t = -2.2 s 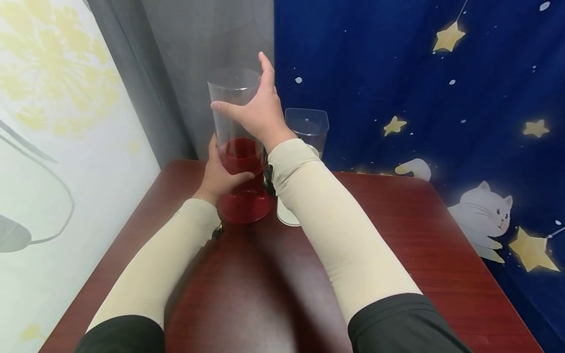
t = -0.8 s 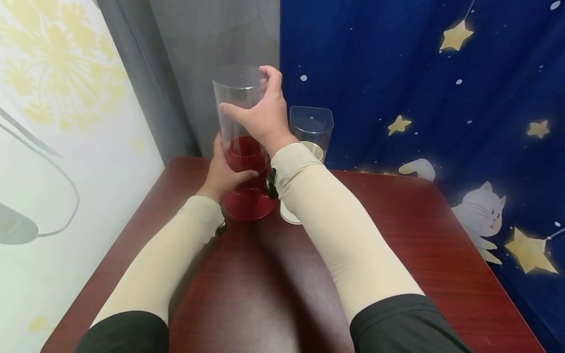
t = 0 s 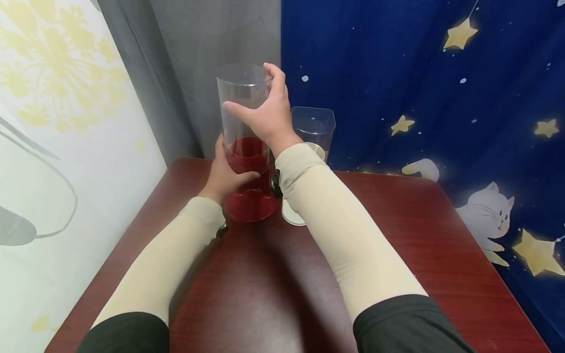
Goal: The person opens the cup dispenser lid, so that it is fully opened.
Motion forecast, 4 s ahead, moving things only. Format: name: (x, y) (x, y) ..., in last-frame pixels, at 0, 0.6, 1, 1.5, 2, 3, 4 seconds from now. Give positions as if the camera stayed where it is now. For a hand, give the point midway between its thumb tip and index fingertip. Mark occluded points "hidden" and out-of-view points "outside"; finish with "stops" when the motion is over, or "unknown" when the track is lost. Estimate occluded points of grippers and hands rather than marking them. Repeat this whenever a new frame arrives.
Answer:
tall round clear plastic cover: (245, 117) (245, 117) (244, 117) (242, 116) (242, 116) (248, 95) (256, 107)
right hand: (240, 81) (240, 85) (239, 85) (236, 80) (239, 82) (245, 59) (257, 68)

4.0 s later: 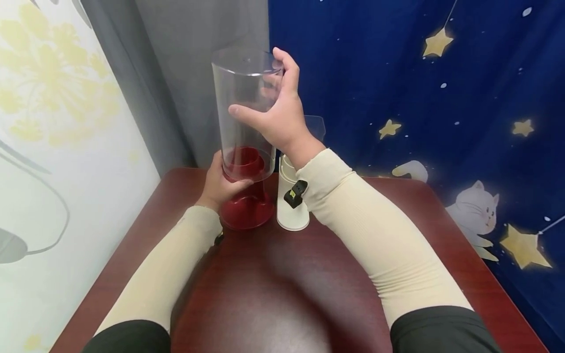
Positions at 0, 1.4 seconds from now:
tall round clear plastic cover: (248, 114) (276, 158)
right hand: (248, 79) (278, 126)

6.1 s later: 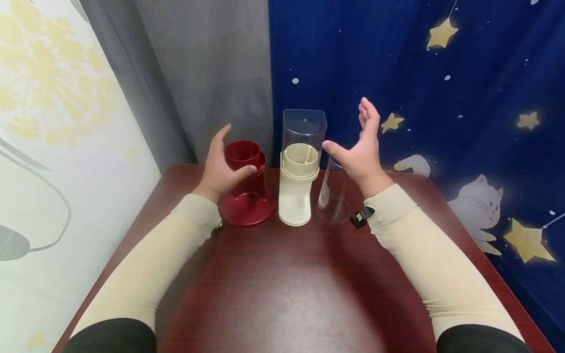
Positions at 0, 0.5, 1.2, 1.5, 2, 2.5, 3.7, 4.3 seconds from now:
left hand: (239, 146) (276, 148) (289, 160) stops
right hand: (339, 119) (310, 115) (297, 126) stops

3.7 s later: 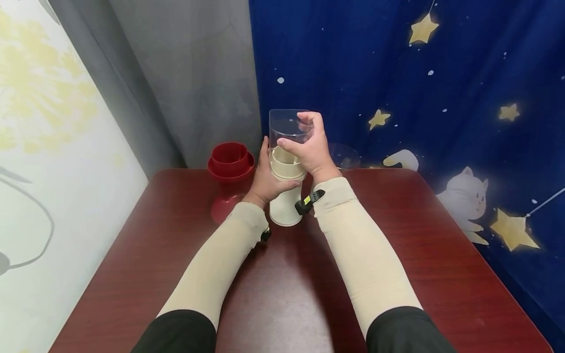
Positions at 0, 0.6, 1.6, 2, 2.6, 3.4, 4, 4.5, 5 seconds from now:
short D-shaped clear plastic cover: (290, 143) (290, 143) (289, 142) (289, 141) (292, 132) (303, 122) (308, 129) (313, 139) (317, 154)
right hand: (285, 128) (284, 129) (284, 127) (283, 127) (288, 116) (302, 103) (308, 109) (316, 117) (323, 132)

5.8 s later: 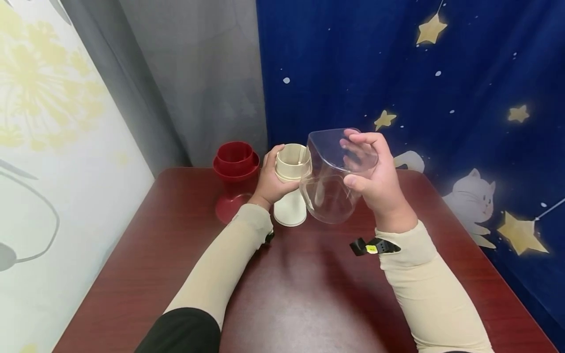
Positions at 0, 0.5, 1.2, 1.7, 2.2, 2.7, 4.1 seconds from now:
short D-shaped clear plastic cover: (337, 175) (350, 188) (369, 195) (376, 201) (382, 202) (381, 200) (372, 197)
right hand: (344, 157) (358, 175) (376, 183) (382, 190) (388, 190) (386, 189) (376, 185)

